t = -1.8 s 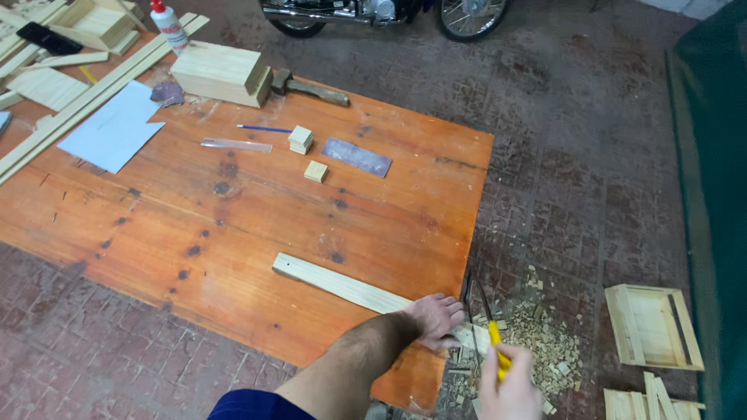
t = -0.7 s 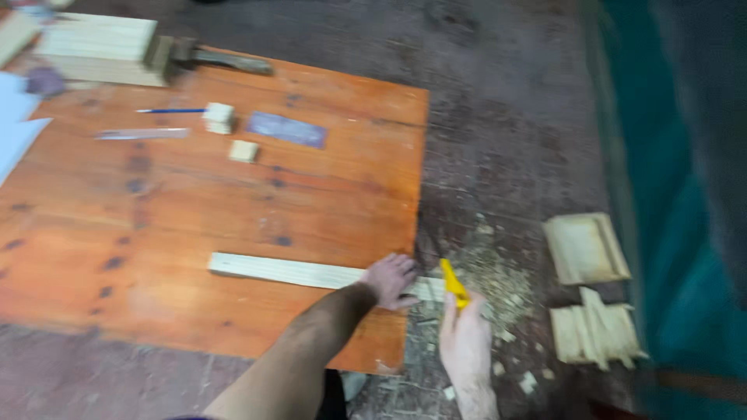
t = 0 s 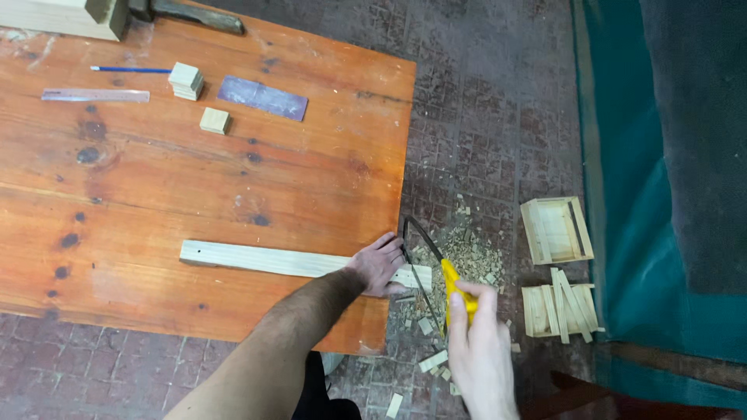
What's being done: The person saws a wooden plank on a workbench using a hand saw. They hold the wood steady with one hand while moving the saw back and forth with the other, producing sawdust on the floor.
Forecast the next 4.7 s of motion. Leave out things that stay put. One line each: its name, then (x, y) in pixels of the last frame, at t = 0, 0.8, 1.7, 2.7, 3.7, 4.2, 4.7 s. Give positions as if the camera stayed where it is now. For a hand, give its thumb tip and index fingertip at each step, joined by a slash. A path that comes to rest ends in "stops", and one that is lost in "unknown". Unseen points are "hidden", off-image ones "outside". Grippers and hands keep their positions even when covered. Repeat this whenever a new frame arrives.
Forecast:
yellow-handled hacksaw: (441, 266) (426, 226) (427, 234) (433, 240) (443, 245) (431, 242) (432, 239)
long pale wooden plank: (306, 265) (306, 245) stops
left hand: (406, 292)/(402, 258) (403, 275)/(398, 250) stops
right hand: (459, 299)/(459, 292) (433, 232)/(436, 232) (439, 255)/(444, 248) (442, 256)/(448, 254) (463, 261)/(463, 265) (438, 267)/(440, 265) (429, 262)/(434, 258)

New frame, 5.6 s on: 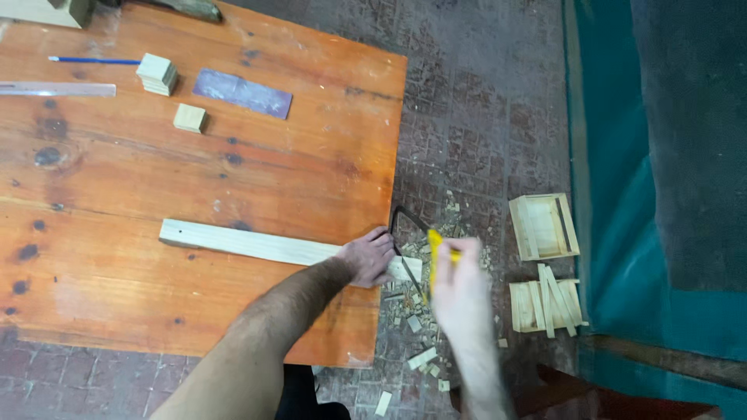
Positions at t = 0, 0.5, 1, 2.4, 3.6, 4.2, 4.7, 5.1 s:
yellow-handled hacksaw: (427, 239) (414, 224) (413, 219) (434, 265) (424, 253) (407, 228) (411, 221) (422, 231)
right hand: (445, 249)/(446, 246) (418, 238)/(421, 236) (416, 225)/(422, 225) (454, 294)/(456, 287) (440, 266)/(440, 263) (410, 245)/(417, 241) (421, 235)/(425, 234) (409, 220)/(414, 221)

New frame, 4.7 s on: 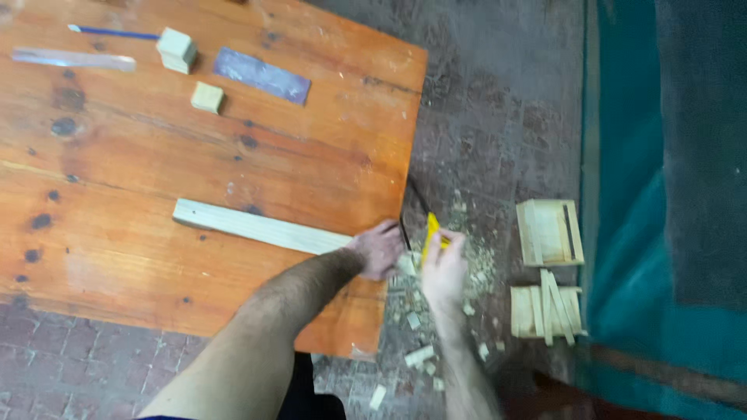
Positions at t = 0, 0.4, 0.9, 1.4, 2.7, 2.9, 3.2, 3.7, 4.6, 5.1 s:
yellow-handled hacksaw: (428, 220) (444, 231) (433, 302) (471, 316) (490, 319) (484, 312) (457, 303) (435, 277) (420, 292) (423, 269)
long pale wooden plank: (299, 237) (299, 242) (301, 241) (300, 243) (296, 256) (292, 268) (296, 268) (305, 265) (302, 265) (296, 263)
left hand: (402, 276)/(404, 244) (406, 281)/(396, 251) (407, 278)/(404, 247) (408, 280)/(398, 250) (379, 282)/(392, 273) (386, 306)/(386, 285) (393, 304)/(391, 271) (394, 296)/(399, 267) (391, 293)/(392, 267) (395, 297)/(392, 267)
right hand: (438, 235)/(442, 235) (431, 219)/(435, 221) (421, 357)/(423, 379) (449, 417)/outside (467, 384)/(456, 411) (463, 380)/(448, 395) (453, 384)/(427, 389) (427, 349)/(407, 355) (413, 382)/(393, 393) (420, 345)/(396, 358)

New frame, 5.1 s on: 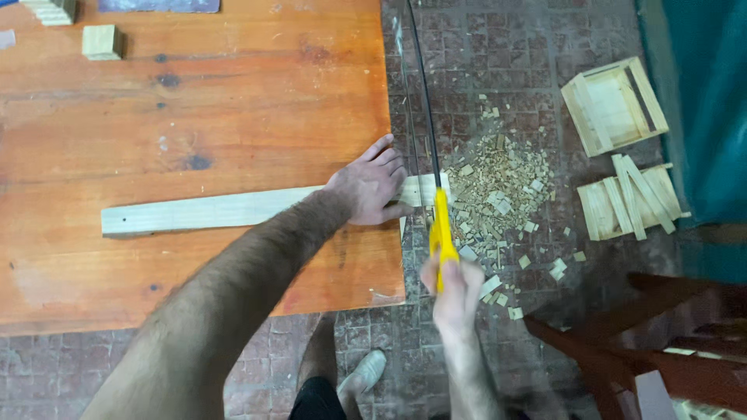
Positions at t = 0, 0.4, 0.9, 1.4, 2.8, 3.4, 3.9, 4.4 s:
yellow-handled hacksaw: (432, 157) (437, 191) (437, 182) (445, 178) (442, 200) (441, 145) (444, 210) (445, 254)
right hand: (455, 260)/(430, 286) (456, 298)/(436, 309) (448, 290)/(434, 292) (460, 287)/(441, 289) (458, 303)/(440, 319) (472, 234)/(440, 264) (462, 325)/(444, 352) (461, 367)/(438, 387)

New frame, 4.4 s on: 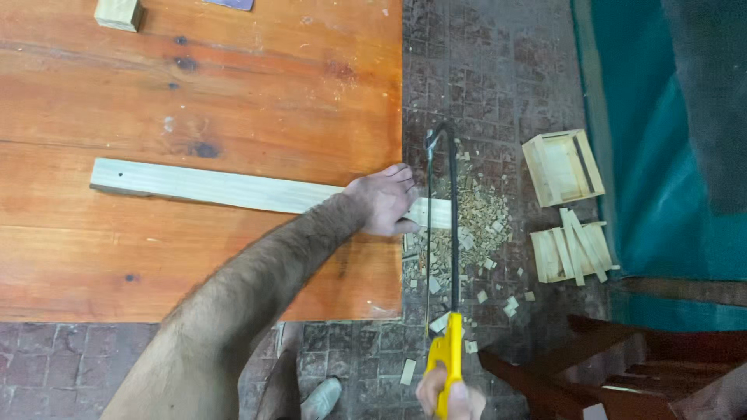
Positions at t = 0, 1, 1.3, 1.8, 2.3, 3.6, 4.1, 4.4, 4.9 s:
yellow-handled hacksaw: (446, 274) (449, 164) (454, 195) (457, 183) (451, 268) (453, 164) (458, 209) (458, 169) (457, 165)
right hand: (458, 385)/(430, 406) (466, 230)/(447, 264) (470, 284)/(451, 301) (478, 264)/(448, 299) (475, 378)/(438, 404) (480, 229)/(450, 261) (473, 308)/(450, 311) (482, 243)/(458, 272) (477, 236)/(444, 266)

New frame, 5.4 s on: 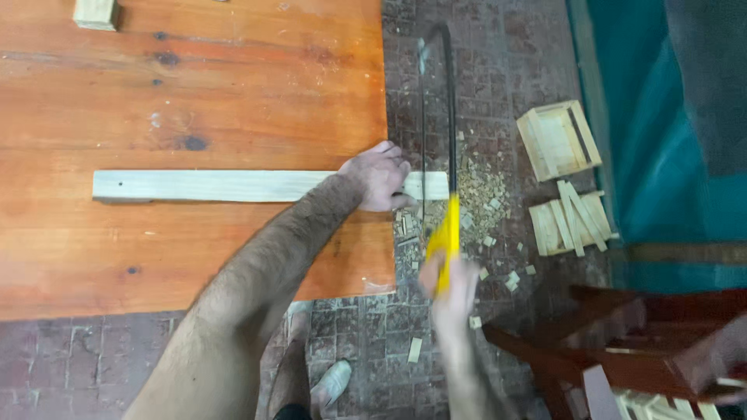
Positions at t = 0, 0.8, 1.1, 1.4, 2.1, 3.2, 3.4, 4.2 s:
yellow-handled hacksaw: (444, 163) (446, 126) (438, 232) (443, 154) (539, 242) (498, 228) (492, 224) (474, 215)
long pale wooden plank: (271, 186) (275, 178) (277, 176) (276, 173) (287, 179) (295, 156) (294, 160) (285, 183)
left hand: (410, 204)/(397, 177) (417, 203)/(396, 177) (417, 203)/(396, 175) (416, 203)/(398, 176) (408, 206)/(408, 167) (412, 169)/(392, 168) (412, 180)/(396, 177) (396, 230)/(394, 190)
right hand: (460, 259)/(432, 289) (456, 231)/(430, 250) (431, 338)/(414, 352) (450, 251)/(429, 262) (519, 396)/(480, 400) (501, 329)/(478, 341) (499, 325)/(474, 339) (483, 322)/(457, 335)

